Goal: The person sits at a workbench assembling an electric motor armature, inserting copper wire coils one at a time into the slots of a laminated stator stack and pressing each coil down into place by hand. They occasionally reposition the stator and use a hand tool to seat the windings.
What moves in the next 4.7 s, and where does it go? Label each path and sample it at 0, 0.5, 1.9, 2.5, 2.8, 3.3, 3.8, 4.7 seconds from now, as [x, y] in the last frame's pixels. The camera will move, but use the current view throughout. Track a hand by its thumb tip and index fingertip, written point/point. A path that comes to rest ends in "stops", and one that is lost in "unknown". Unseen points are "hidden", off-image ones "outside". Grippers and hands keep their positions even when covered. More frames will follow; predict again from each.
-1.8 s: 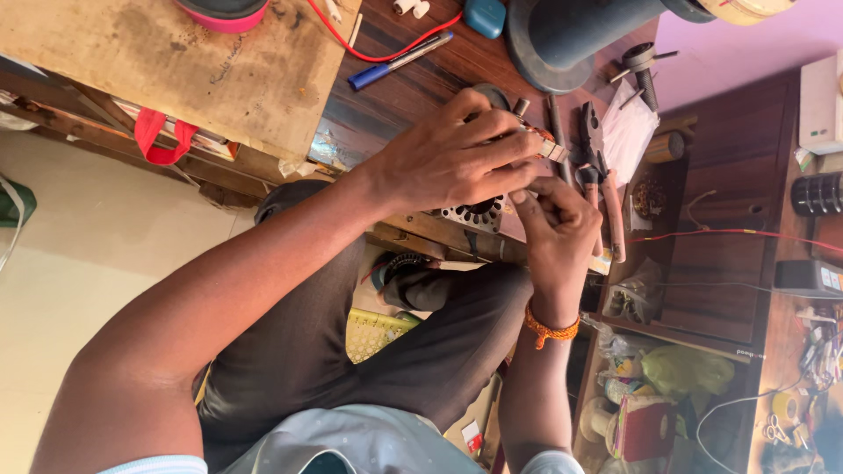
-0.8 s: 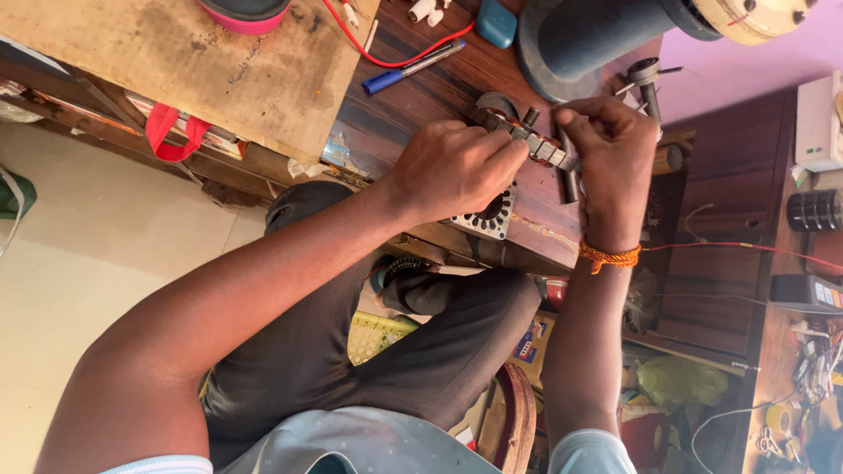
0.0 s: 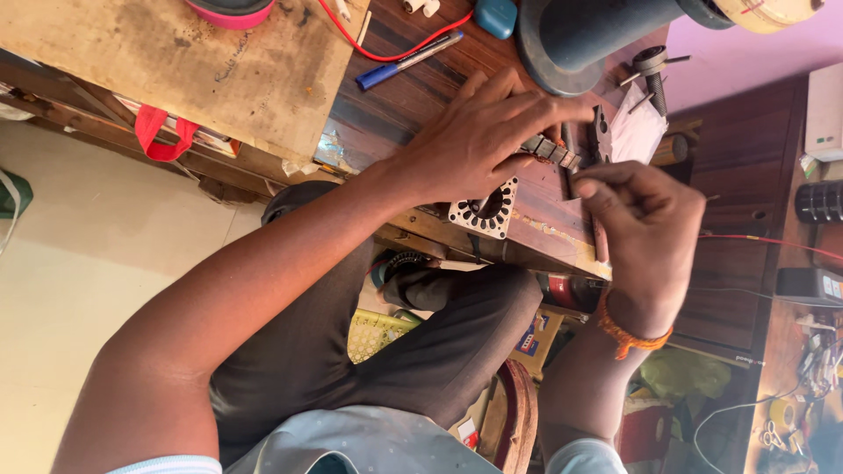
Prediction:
round laminated stator with copper windings on a shaft: [537, 145] [540, 142] [527, 131] [539, 147] [537, 142] [535, 137] [529, 132] [527, 137]
left hand: [539, 170]/[588, 110] [523, 183]/[528, 180] [520, 172]/[559, 125] [539, 163]/[601, 101] [540, 172]/[578, 91] [540, 174]/[579, 98] [503, 173]/[512, 168] [525, 166]/[524, 160]
right hand: [581, 185]/[584, 175] [523, 214]/[526, 210] [563, 104]/[565, 102] [616, 137]/[614, 140] [578, 186]/[583, 182] [508, 194]/[514, 192] [541, 205]/[545, 199] [547, 108]/[546, 107]

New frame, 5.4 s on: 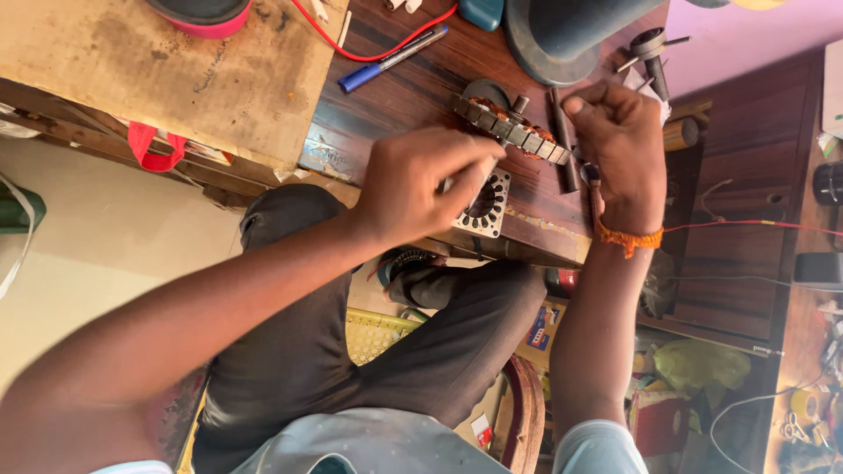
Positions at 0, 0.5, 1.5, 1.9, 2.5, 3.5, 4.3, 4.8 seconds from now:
round laminated stator with copper windings on a shaft: [511, 130] [515, 146] [503, 139] [504, 136] [521, 154] [513, 137] [526, 147] [528, 150]
left hand: [490, 158]/[503, 151] [491, 159]/[540, 90] [488, 178]/[476, 168] [488, 172]/[471, 166] [497, 156]/[556, 125] [494, 173]/[490, 170] [506, 170]/[551, 160] [517, 166]/[565, 110]
right hand: [568, 103]/[568, 104] [582, 175]/[581, 174] [541, 195]/[545, 181] [530, 116]/[532, 113] [587, 149]/[585, 151] [535, 211]/[536, 198] [573, 124]/[571, 120] [561, 184]/[565, 176]

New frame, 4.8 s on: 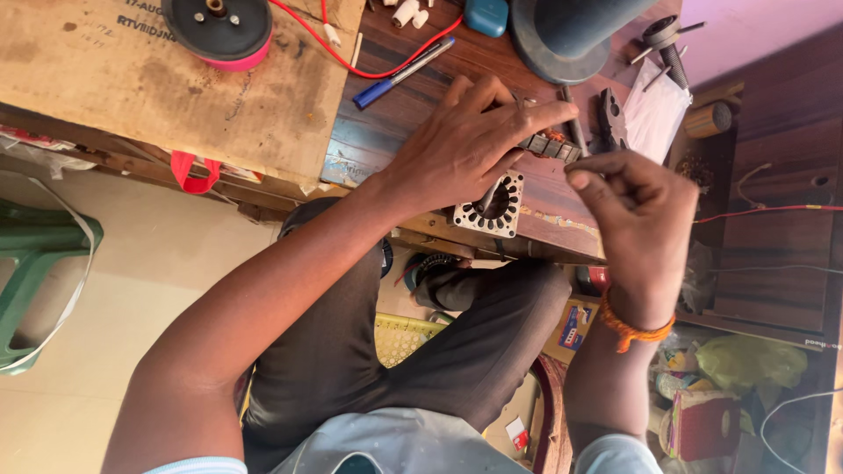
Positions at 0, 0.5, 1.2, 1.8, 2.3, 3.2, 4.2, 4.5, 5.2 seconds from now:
round laminated stator with copper windings on a shaft: [537, 144] [528, 132] [523, 121] [548, 140] [548, 140] [527, 123] [544, 136] [535, 132] [533, 124]
left hand: [528, 159]/[572, 102] [516, 182]/[518, 173] [511, 158]/[500, 149] [534, 141]/[592, 103] [544, 165]/[577, 112] [525, 159]/[504, 151] [542, 160]/[591, 83] [552, 160]/[572, 49] [517, 161]/[516, 155]
right hand: [572, 175]/[577, 166] [520, 204]/[526, 200] [561, 93]/[565, 89] [620, 123]/[619, 120] [546, 192]/[545, 185] [563, 111]/[565, 113] [631, 135]/[631, 142] [568, 185]/[573, 181] [570, 184]/[574, 174]

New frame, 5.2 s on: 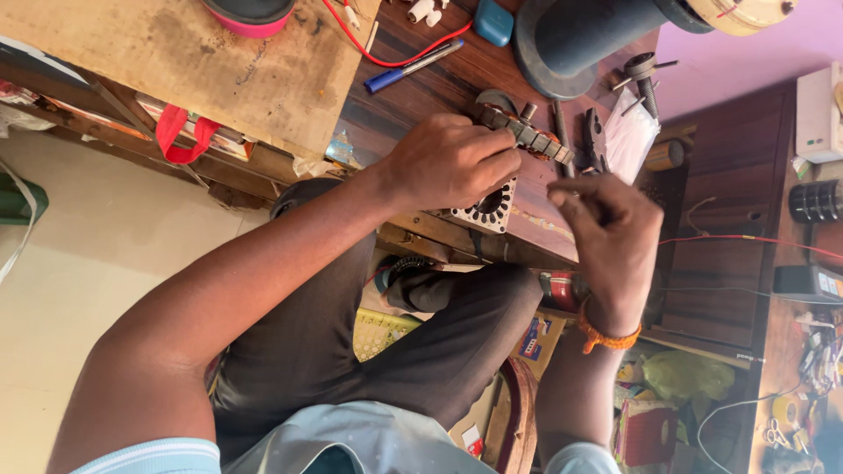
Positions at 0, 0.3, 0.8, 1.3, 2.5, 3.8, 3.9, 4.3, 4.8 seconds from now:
left hand: [506, 166]/[506, 161] [515, 161]/[495, 152] [516, 167]/[549, 158] [540, 174]/[582, 99] [520, 156]/[504, 147] [517, 174]/[522, 168] [512, 169]/[512, 162] [517, 161]/[504, 151] [518, 163]/[509, 153]
right hand: [554, 192]/[558, 184] [553, 115]/[558, 114] [586, 125]/[585, 128] [572, 187]/[575, 182] [551, 111]/[554, 107] [517, 193]/[523, 188] [526, 202]/[527, 191] [566, 129]/[568, 121] [557, 112]/[557, 106]

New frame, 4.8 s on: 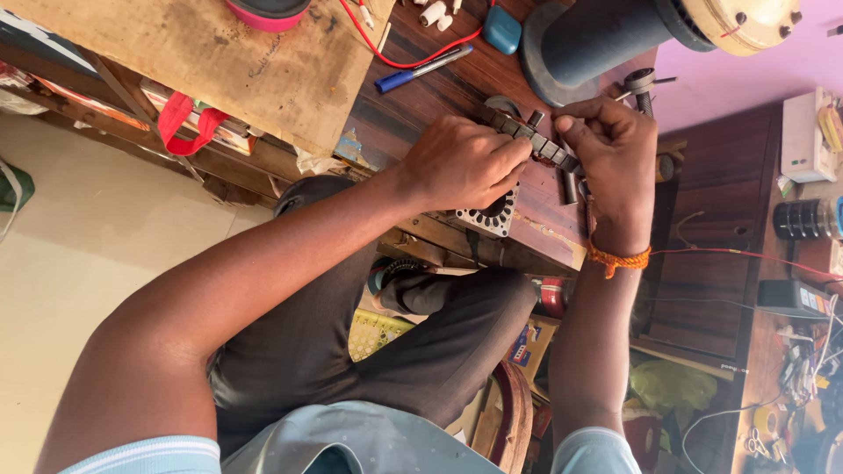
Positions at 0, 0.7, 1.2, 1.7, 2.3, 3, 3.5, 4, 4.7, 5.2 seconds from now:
left hand: [519, 170]/[511, 159] [534, 180]/[578, 116] [525, 175]/[530, 169] [522, 169]/[507, 157] [523, 157]/[588, 144] [516, 166]/[557, 162] [511, 166]/[503, 164] [524, 171]/[506, 160] [535, 175]/[543, 159] [537, 178]/[586, 104]
right hand: [559, 121]/[559, 115] [578, 185]/[579, 182] [508, 198]/[515, 199] [558, 134]/[563, 129] [588, 152]/[583, 151] [514, 191]/[520, 188] [558, 200]/[564, 187] [557, 121]/[559, 115] [587, 141]/[587, 140] [605, 202]/[605, 199]

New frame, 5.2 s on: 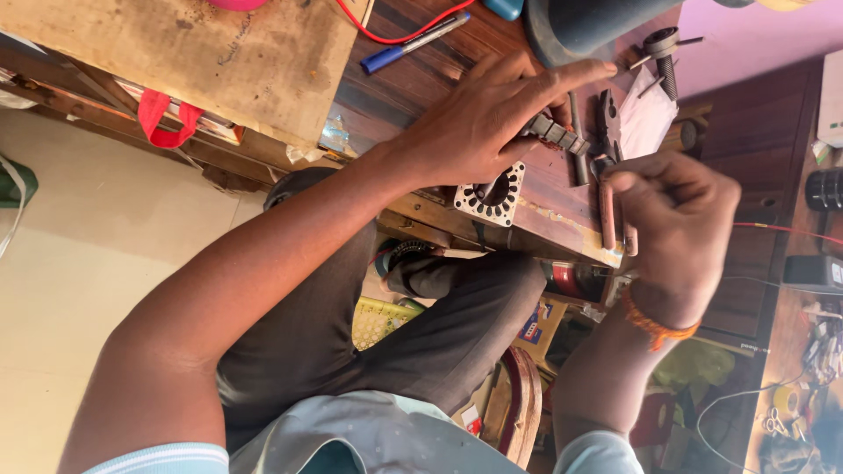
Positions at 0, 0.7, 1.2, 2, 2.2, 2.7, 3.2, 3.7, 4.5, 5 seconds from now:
left hand: [544, 155]/[597, 71] [535, 150]/[583, 139] [534, 157]/[523, 144] [532, 159]/[512, 149] [530, 162]/[513, 151] [537, 155]/[519, 148] [531, 135]/[605, 95] [537, 145]/[599, 114] [530, 159]/[524, 142] [537, 175]/[525, 169]
right hand: [618, 180]/[619, 176] [521, 196]/[527, 187] [573, 185]/[578, 171] [575, 100]/[577, 98] [572, 100]/[572, 93] [584, 88]/[582, 86] [630, 143]/[626, 147] [544, 197]/[548, 187] [585, 158]/[589, 146] [572, 100]/[572, 95]

